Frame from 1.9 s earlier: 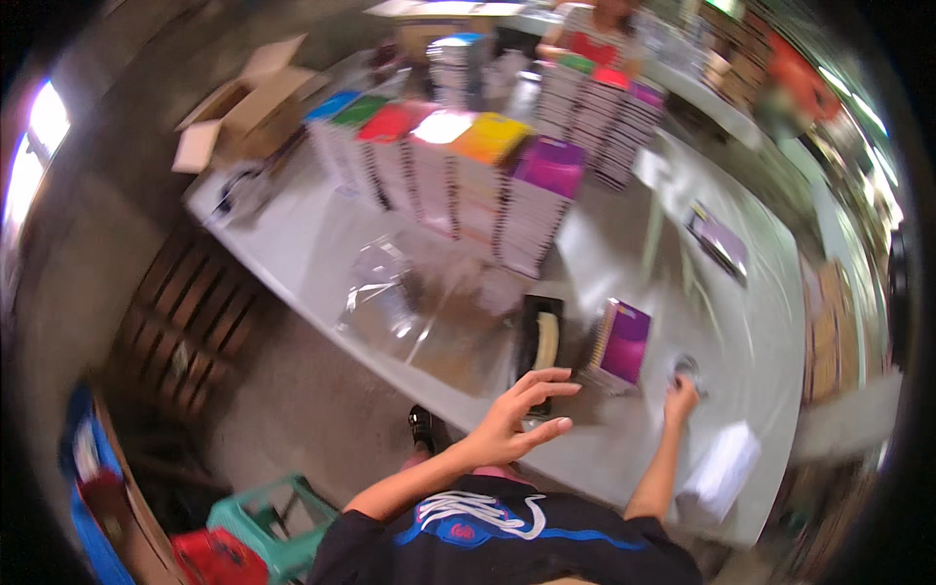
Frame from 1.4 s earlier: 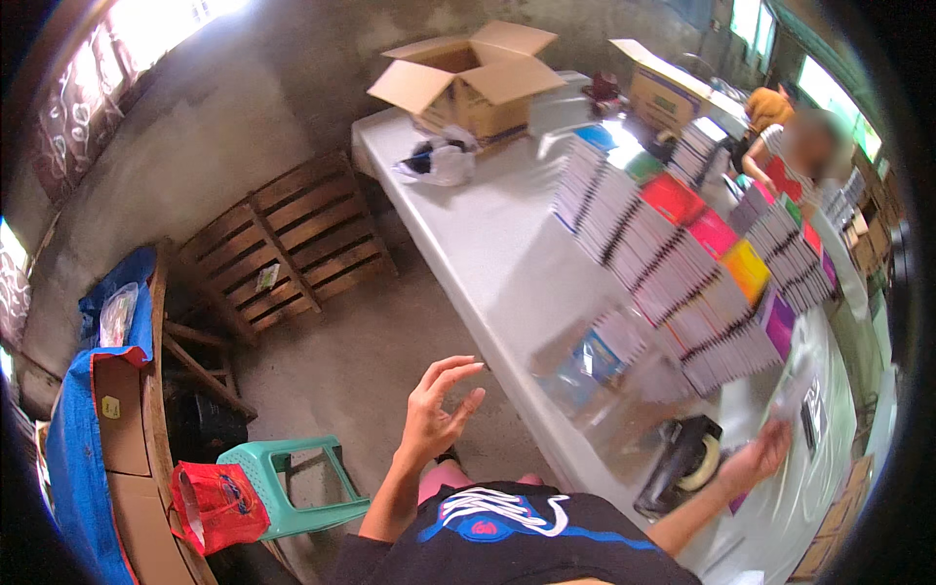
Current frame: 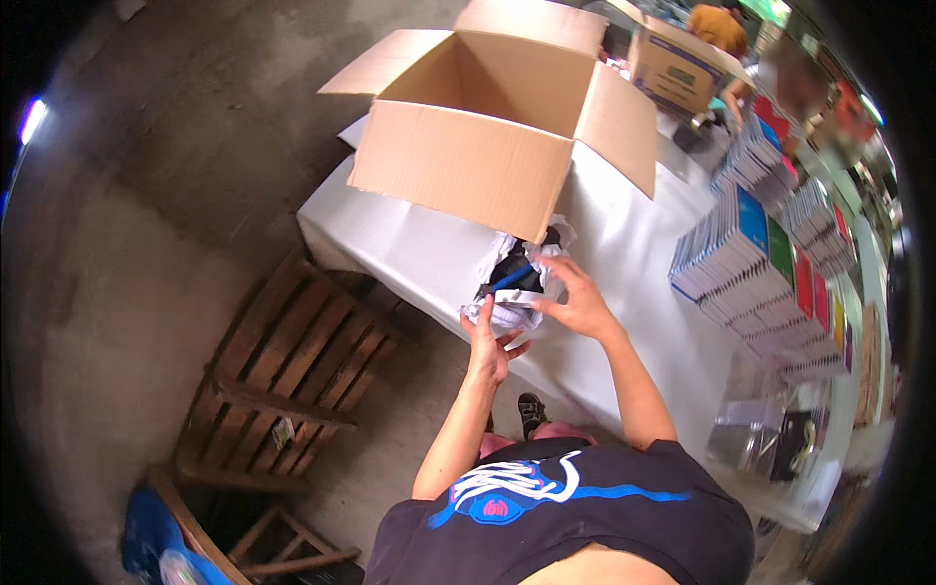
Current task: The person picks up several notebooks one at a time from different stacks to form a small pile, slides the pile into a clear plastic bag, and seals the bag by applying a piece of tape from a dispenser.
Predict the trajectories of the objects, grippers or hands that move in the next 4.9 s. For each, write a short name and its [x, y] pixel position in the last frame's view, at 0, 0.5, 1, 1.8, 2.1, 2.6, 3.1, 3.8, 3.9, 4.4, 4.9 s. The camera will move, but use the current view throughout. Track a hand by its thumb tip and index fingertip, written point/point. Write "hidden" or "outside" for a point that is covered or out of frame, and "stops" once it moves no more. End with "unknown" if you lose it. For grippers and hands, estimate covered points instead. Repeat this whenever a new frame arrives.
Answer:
empty tape roll core: [512, 310] [508, 302] [498, 293] hidden hidden hidden hidden hidden hidden hidden hidden
white plastic bag of scraps: [516, 278] [518, 283] [532, 266] stops
plastic-wrapped notebook bundle: [749, 424] [749, 424] [749, 424] [757, 409] [757, 407] [760, 407] [753, 410] [751, 416] [754, 421] [749, 416] [743, 410]
left hand: [489, 298]/[477, 306] [490, 320]/[489, 316] [439, 327]/[450, 324] [738, 419]/[761, 410] [743, 427]/[763, 412] [756, 422]/[756, 412] [763, 408]/[761, 376] [755, 417]/[776, 391] [752, 429]/[786, 381] [745, 425]/[756, 418] [742, 423]/[754, 414]
right hand: [532, 303]/[537, 259] [526, 302]/[530, 289] [591, 340]/[598, 327] [746, 438]/[774, 415] [752, 431]/[761, 414] [770, 442]/[791, 394] [756, 412]/[754, 399] [760, 413]/[762, 410] [763, 414]/[763, 413] [796, 467]/[798, 463] [795, 478]/[784, 486]

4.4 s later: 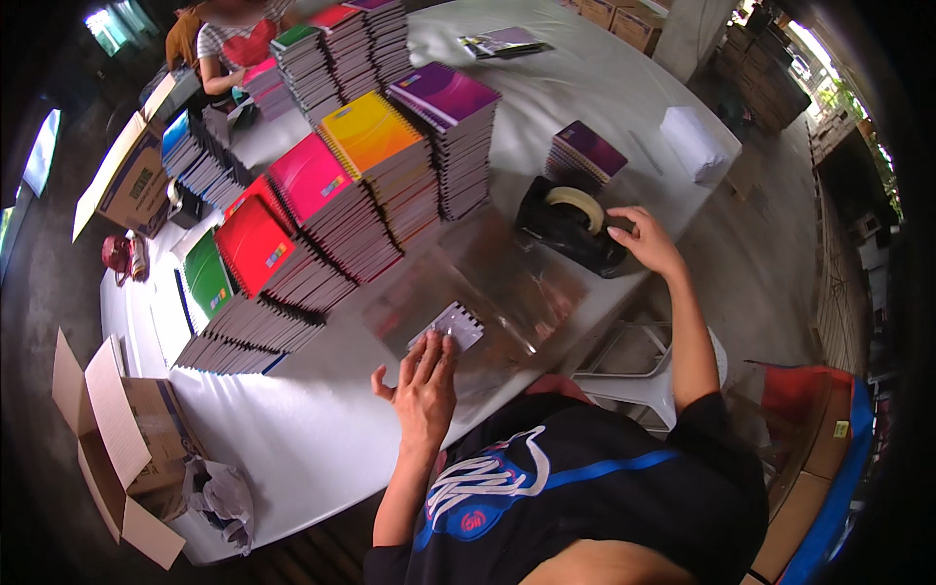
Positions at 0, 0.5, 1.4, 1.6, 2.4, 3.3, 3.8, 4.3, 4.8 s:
plastic-wrapped notebook bundle: [449, 333] [438, 338] [451, 334] [457, 330] [470, 339] [582, 143] stops
pile of spiral notebooks with blue cover: hidden hidden hidden hidden hidden hidden [178, 310] [178, 310] [159, 336]
left hand: [447, 361]/[446, 341] [441, 365]/[437, 343] [447, 366]/[417, 334] [454, 364]/[426, 333] [466, 369]/[449, 325] [450, 359]/[403, 348] [294, 432]/[260, 436] [262, 447]/[241, 445] [199, 453]/[212, 396]
right hand: [612, 230]/[612, 217] [634, 227]/[633, 251] [491, 327]/[485, 359] [448, 334]/[446, 365] [494, 344]/[500, 353] [612, 150]/[603, 121] [262, 331]/[209, 272] [218, 347]/[178, 286] [174, 349]/[157, 326]

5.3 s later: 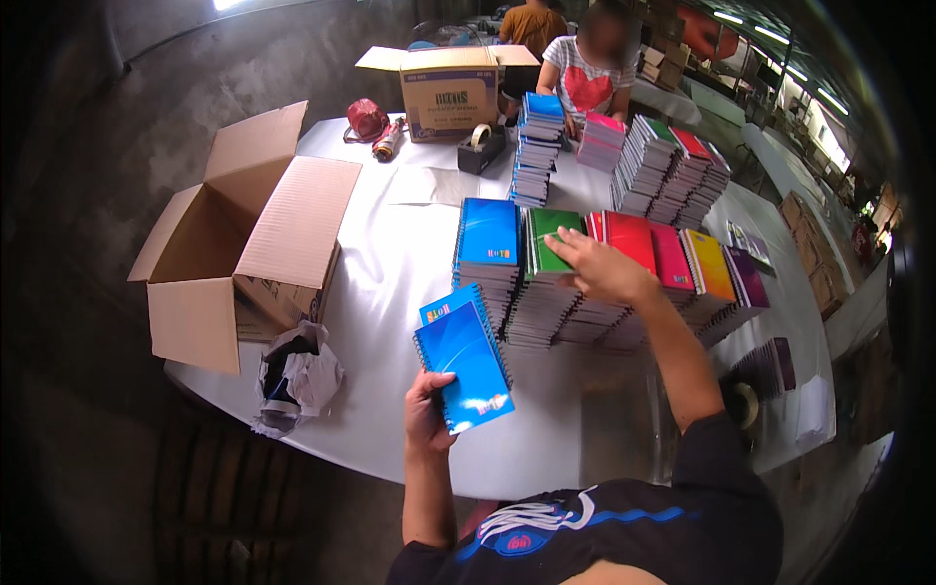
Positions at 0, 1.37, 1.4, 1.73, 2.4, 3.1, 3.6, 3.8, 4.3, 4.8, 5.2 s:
pile of spiral notebooks with blue cover: [465, 363] [553, 363] [552, 362] [576, 371] [610, 401] [608, 392] [606, 390] [619, 389] [633, 387] [651, 418] [663, 451]
green spiral notebooks: [556, 241] [568, 380] [567, 380] [551, 368] hidden hidden hidden hidden hidden hidden hidden
red spiral notebooks: [629, 240] [626, 242] [627, 241] [601, 379] [626, 414] [615, 403] [616, 451] [624, 451] hidden hidden hidden
pink spiral notebooks: [671, 256] [671, 256] [671, 256] [671, 256] [671, 256] [666, 254] [624, 389] [629, 392] [673, 361] [664, 469] hidden
yellow spiral notebook: [711, 265] [711, 265] [711, 265] [711, 265] [711, 265] [711, 265] [711, 265] [715, 259] [647, 374] [653, 405] [670, 406]
purple spiral notebook: [747, 278] [747, 278] [747, 278] [747, 278] [747, 278] [747, 278] [747, 278] [747, 278] [747, 278] [735, 395] [667, 452]
left hand: [450, 378]/[456, 345] [544, 378]/[553, 357] [546, 376]/[556, 357] [546, 366]/[583, 356] [608, 415]/[609, 391] [600, 398]/[607, 380] [587, 394]/[603, 367] [597, 396]/[612, 371] [623, 393]/[630, 373] [597, 381]/[649, 384] [650, 435]/[668, 431]
right hand: [564, 284]/[548, 237] [638, 262]/[624, 240] [639, 260]/[627, 237] [613, 416]/[600, 385] [630, 374]/[644, 319] [681, 276]/[672, 250] [639, 472]/[631, 404] [709, 310]/[721, 256] [663, 467]/[657, 418] [749, 382]/[746, 374] [675, 457]/[677, 446]

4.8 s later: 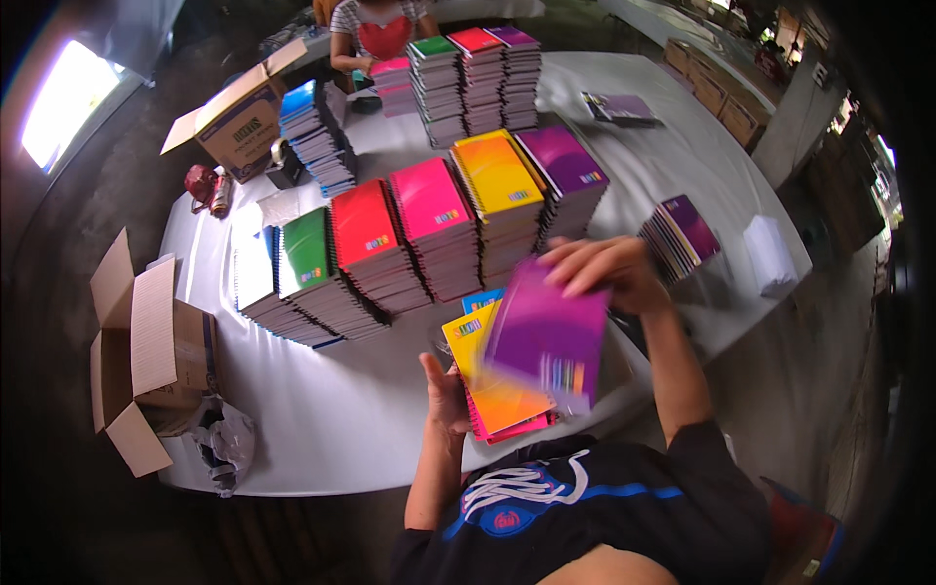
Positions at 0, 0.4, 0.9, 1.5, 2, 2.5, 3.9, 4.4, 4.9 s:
pile of spiral notebooks with blue cover: [497, 369] [525, 402] [532, 361] [536, 359] [546, 373] [553, 369] [559, 349] stops
yellow spiral notebook: [483, 358] [511, 353] hidden hidden hidden hidden hidden hidden hidden
purple spiral notebook: [548, 333] [520, 408] hidden hidden hidden hidden hidden hidden hidden
clear plastic bag: hidden hidden [477, 352] [477, 352] [477, 352] [477, 352] [499, 384] [500, 377] [506, 377]
left hand: [406, 357]/[483, 332] [494, 392]/[535, 371] [507, 390]/[493, 336] [561, 390]/[506, 343] [564, 394]/[508, 351] [570, 398]/[527, 349] [472, 379]/[444, 370] [467, 383]/[441, 365] [485, 383]/[464, 347]
right hand: [584, 299]/[573, 292] [560, 397]/[534, 395] [540, 393]/[547, 309] [544, 399]/[545, 322] [552, 399]/[551, 337] [551, 395]/[559, 335] [562, 358]/[552, 343] stops

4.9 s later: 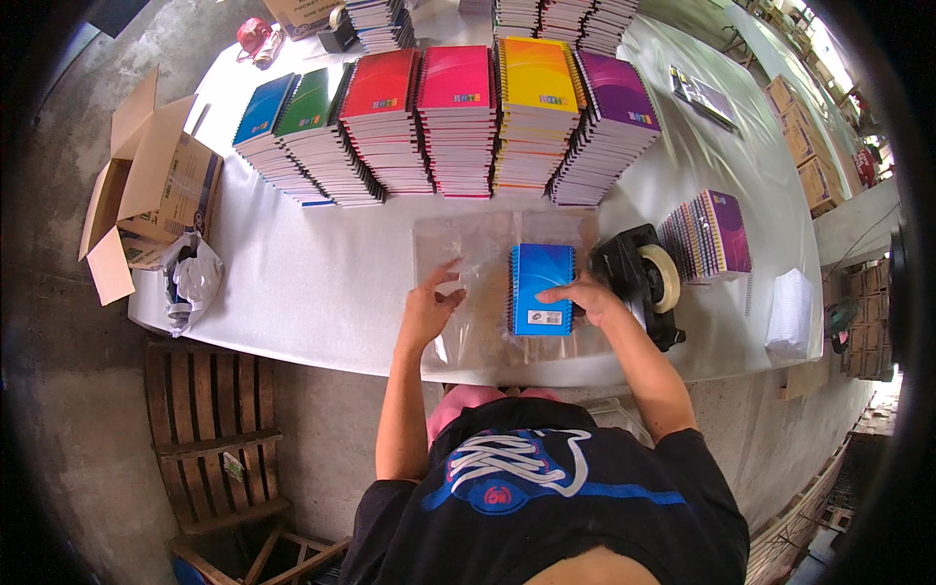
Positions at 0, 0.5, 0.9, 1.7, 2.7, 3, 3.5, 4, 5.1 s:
pile of spiral notebooks with blue cover: [541, 290] [509, 275] [505, 256] [478, 294] [474, 284] stops
clear plastic bag: [475, 292] [479, 298] [511, 299] [501, 291] [512, 288] [508, 287] [485, 276] [485, 300] [451, 328]
left hand: [457, 295]/[448, 249] [469, 312]/[453, 243] [523, 312]/[499, 237] [439, 250]/[441, 235] [473, 319]/[470, 280] [473, 320]/[472, 282] [474, 318]/[491, 267] [473, 316]/[483, 271] [482, 323]/[459, 265]
right hand: [540, 299]/[537, 282] [504, 285]/[506, 267] [503, 274]/[537, 232] [473, 295]/[509, 250] [567, 291]/[588, 285] [572, 290]/[588, 288] [510, 300]/[513, 293] [544, 292]/[562, 280] [491, 283]/[474, 277]

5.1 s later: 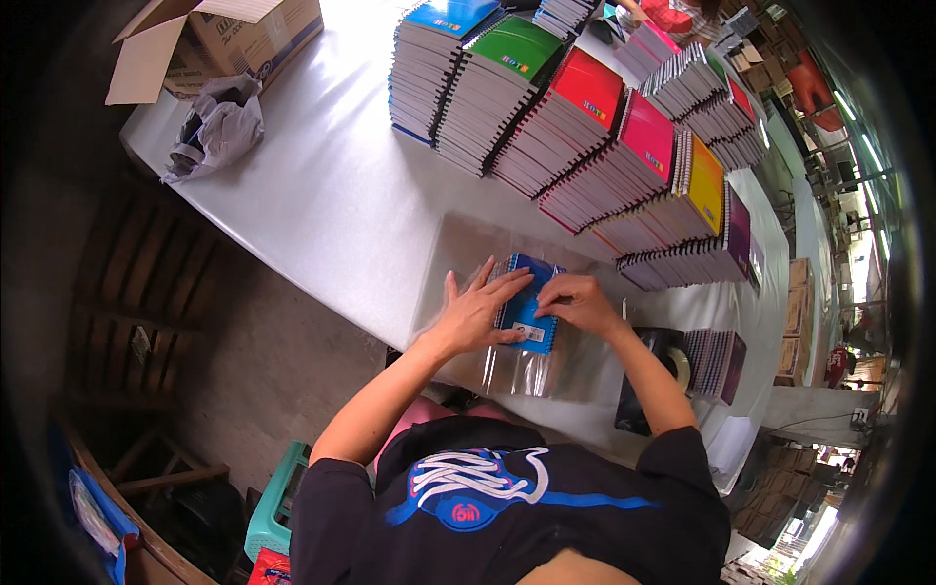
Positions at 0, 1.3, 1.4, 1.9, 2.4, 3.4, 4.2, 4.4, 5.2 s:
pile of spiral notebooks with blue cover: [528, 304] [518, 296] [516, 292] [512, 291] [522, 296] [543, 308] [527, 311] stops
clear plastic bag: [524, 344] [508, 344] [505, 344] [502, 345] [515, 350] [535, 321] [521, 326] [518, 334] [521, 339]
left hand: [519, 342]/[526, 279] [504, 308]/[515, 265] [502, 305]/[514, 263] [498, 302]/[509, 259] [506, 306]/[521, 264] [542, 376]/[488, 271] [488, 343]/[499, 316] [483, 342]/[511, 312] [471, 346]/[533, 333]
right hand: [546, 311]/[537, 299] [626, 421]/[640, 407] [660, 416]/[664, 412] [642, 445]/[637, 445] [583, 351]/[574, 339] [538, 336]/[585, 291] [521, 356]/[565, 326] [527, 354]/[563, 322] [523, 351]/[533, 324]

